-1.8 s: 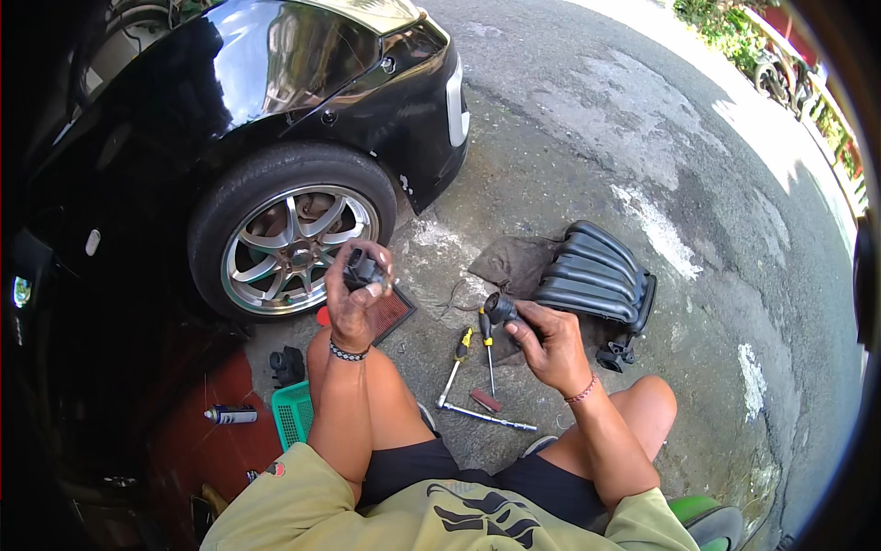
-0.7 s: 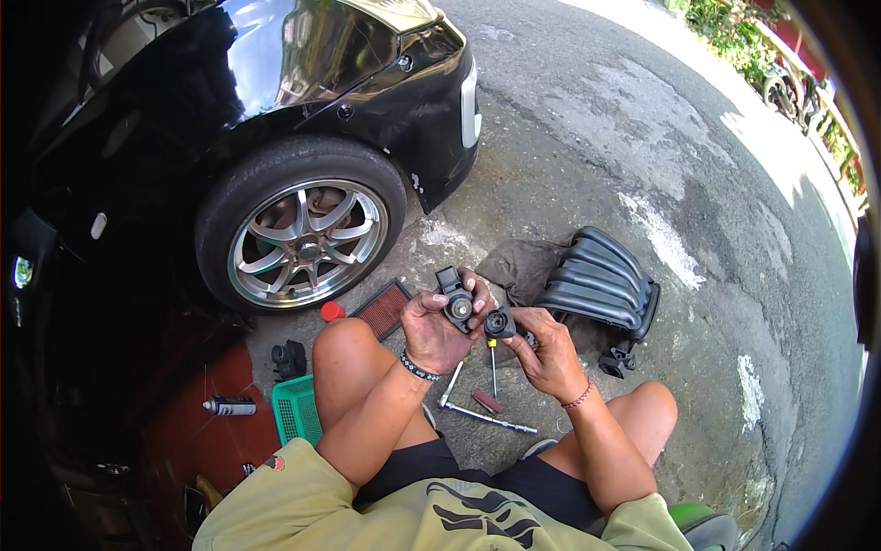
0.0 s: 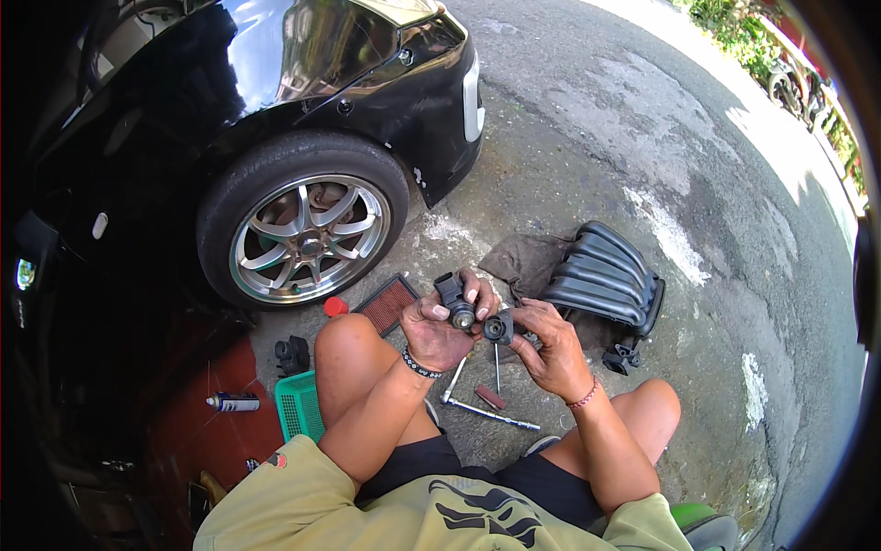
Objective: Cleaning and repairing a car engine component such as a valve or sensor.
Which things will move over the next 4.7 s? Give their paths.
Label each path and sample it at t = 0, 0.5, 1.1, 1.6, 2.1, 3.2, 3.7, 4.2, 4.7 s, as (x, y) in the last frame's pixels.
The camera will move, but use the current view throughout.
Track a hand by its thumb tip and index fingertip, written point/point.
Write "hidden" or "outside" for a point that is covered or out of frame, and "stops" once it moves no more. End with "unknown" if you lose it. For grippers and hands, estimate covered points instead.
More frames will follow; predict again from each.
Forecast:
black ignition coil head: (456, 302) (465, 297) (459, 297) (271, 287) (419, 371) (423, 363) stops
black rubber coil boot: (498, 328) (510, 317) (511, 318) (523, 326) (488, 371) hidden (498, 369) stops
glue blister pack: hidden hidden hidden hidden hidden (307, 483) (307, 483) (214, 347) (416, 239)
left hand: (435, 316)/(468, 296) (453, 310)/(477, 290) (443, 304)/(472, 287) (259, 278)/(290, 264) (416, 367)/(424, 372) (382, 419)/(371, 411) (314, 477)/(301, 473) (198, 353)/(200, 334) (425, 222)/(423, 218)
right hand: (507, 341)/(508, 315) (513, 330)/(505, 312) (513, 330)/(504, 312) (533, 341)/(539, 324) (495, 376)/(500, 369) (493, 341)/(500, 326) (485, 322)/(481, 305) (523, 289)/(523, 266) (586, 285)/(584, 261)

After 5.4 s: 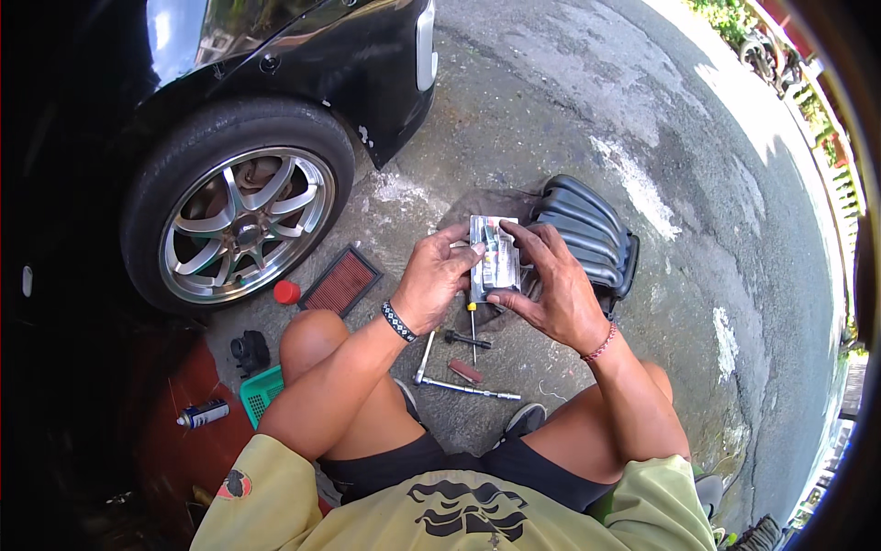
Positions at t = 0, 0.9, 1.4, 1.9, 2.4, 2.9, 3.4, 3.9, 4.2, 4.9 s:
glue blister pack: (494, 258) (508, 279) (503, 280) (494, 294) (492, 311) (519, 300) (559, 325) (637, 374) hidden hidden
left hand: (482, 249)/(491, 229) (495, 328)/(505, 256) (469, 309)/(489, 241) (501, 301)/(501, 261) (478, 278)/(501, 289) (472, 273)/(498, 274) (544, 208)/(572, 220) (509, 268)/(512, 293) unknown
right hand: (496, 300)/(510, 224) (509, 325)/(535, 241) (541, 276)/(533, 275) (517, 298)/(517, 266) (526, 285)/(528, 268) (524, 282)/(550, 264) (616, 239)/(621, 232) (584, 389)/(598, 379) unknown

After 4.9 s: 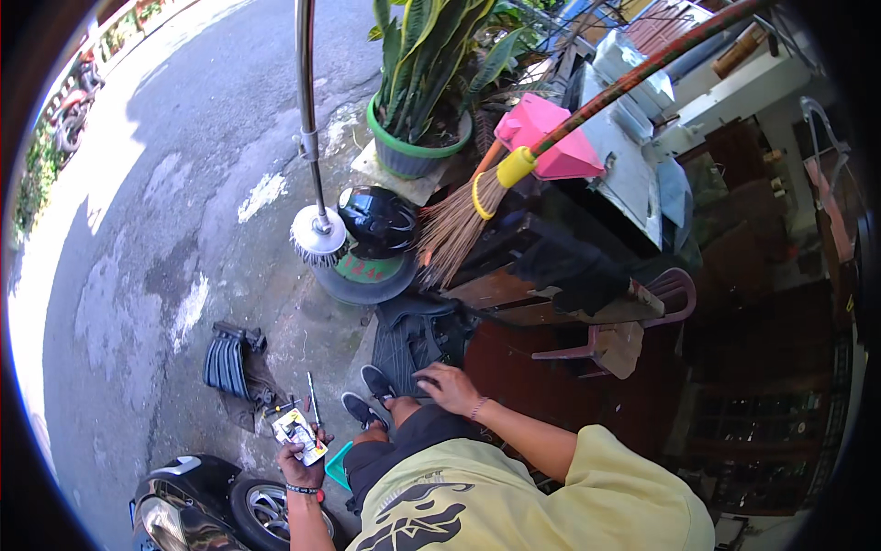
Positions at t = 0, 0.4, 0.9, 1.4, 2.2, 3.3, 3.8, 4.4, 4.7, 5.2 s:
glue blister pack: (299, 437) (274, 478) (287, 498) (284, 508) (330, 532) (310, 516) (286, 475) (264, 470) (275, 451) (296, 390)
shiny metallic strip: hidden (605, 190) (599, 186) (608, 192) (619, 200) (238, 441) (274, 421) (297, 392) (308, 393) (293, 407)
left hand: (298, 447)/(305, 423) (275, 480)/(276, 472) (286, 498)/(287, 491) (285, 507)/(282, 495) (333, 533)/(329, 524) (313, 517)/(306, 507) (286, 476)/(286, 467) (266, 469)/(261, 467) (273, 448)/(271, 445) (297, 391)/(297, 386)
right hand: (421, 383)/(418, 376) (610, 201)/(606, 183) (589, 197)/(589, 182) (604, 191)/(597, 179) (623, 193)/(610, 181) (262, 411)/(265, 408) (283, 410)/(290, 410) (304, 381)/(310, 380) (312, 381)/(318, 380) (289, 381)/(287, 379)

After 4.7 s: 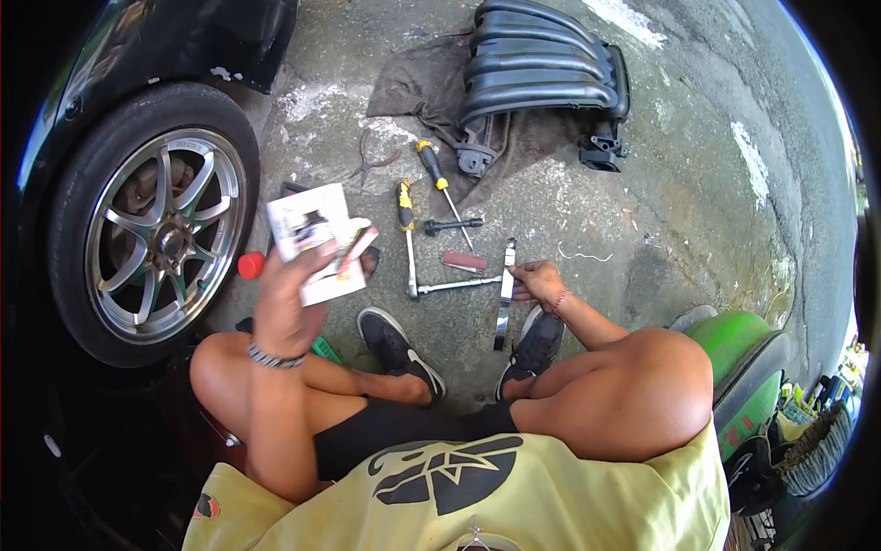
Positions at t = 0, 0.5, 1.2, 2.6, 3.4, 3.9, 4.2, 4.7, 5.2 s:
glue blister pack: (319, 244) (505, 249) (519, 243) (511, 257) (513, 259) (519, 249) (516, 189) stops
shiny metallic strip: (505, 292) (504, 313) stops
small glue tube: hidden hidden hidden hidden hidden (535, 239) (573, 217) (539, 240) (532, 255)
left hand: (327, 246)/(340, 217) (498, 246)/(505, 242) (512, 235)/(513, 240) (505, 242)/(512, 253) (507, 246)/(512, 252) (510, 240)/(508, 243) (510, 187)/(502, 176) (532, 242)/(535, 225) (513, 243)/(527, 231)
right hand: (510, 266)/(509, 276) (534, 240)/(537, 235) (530, 248)/(526, 226) (522, 255)/(522, 233) (521, 258)/(524, 239) (532, 243)/(543, 236) (576, 213)/(569, 208) (537, 241)/(536, 235) (530, 244)/(523, 254)

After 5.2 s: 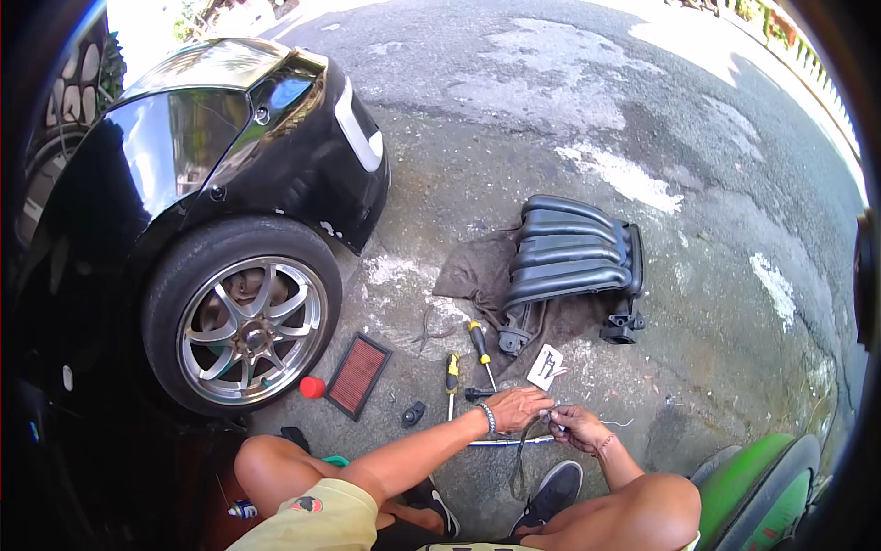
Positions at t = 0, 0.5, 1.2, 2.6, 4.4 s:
shiny metallic strip: (520, 457) (520, 457) (520, 457) (520, 457) (350, 343)
small glue tube: (552, 419) (546, 426) (543, 410) (544, 407) (543, 336)
left hand: (537, 409)/(549, 399) (528, 420)/(540, 413) (522, 400)/(515, 401) (482, 473)/(487, 467) (452, 396)/(474, 365)
right hand: (550, 409)/(544, 419) (544, 416)/(534, 422) (541, 412)/(540, 412) (543, 408)/(543, 406) (541, 343)/(541, 338)

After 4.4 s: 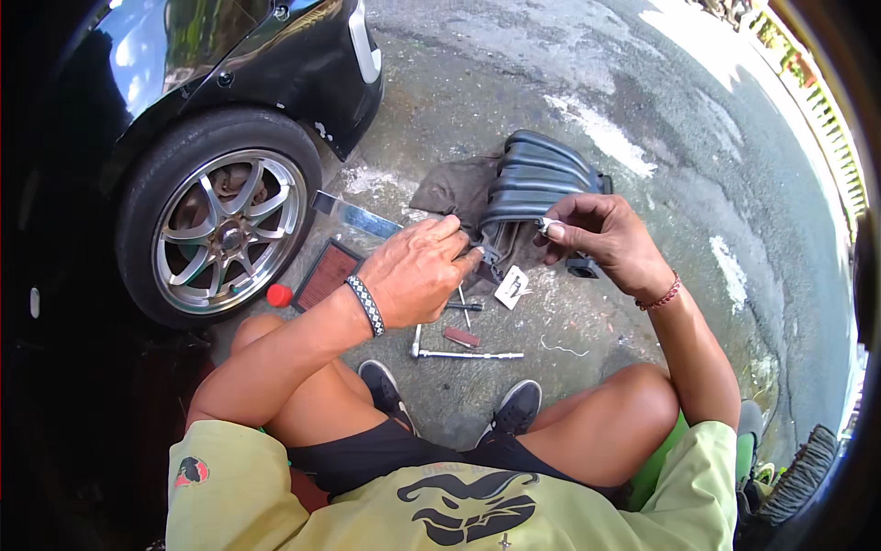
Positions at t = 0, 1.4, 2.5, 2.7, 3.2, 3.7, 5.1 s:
shiny metallic strip: (363, 219) (392, 183) (398, 184) (398, 185) (399, 186) (399, 185) (369, 189)
small glue tube: (548, 226) (522, 260) (522, 266) (523, 266) (519, 269) (520, 269) (543, 223)
left hand: (452, 281)/(476, 252) (466, 268)/(461, 266) (478, 272)/(468, 272) (478, 271)/(469, 272) (478, 271)/(471, 270) (478, 269)/(470, 268) (446, 253)/(443, 247)
right hand: (547, 229)/(544, 229) (508, 270)/(518, 279) (511, 275)/(525, 281) (510, 275)/(526, 281) (511, 277)/(526, 280) (511, 276)/(524, 278) (544, 227)/(548, 227)

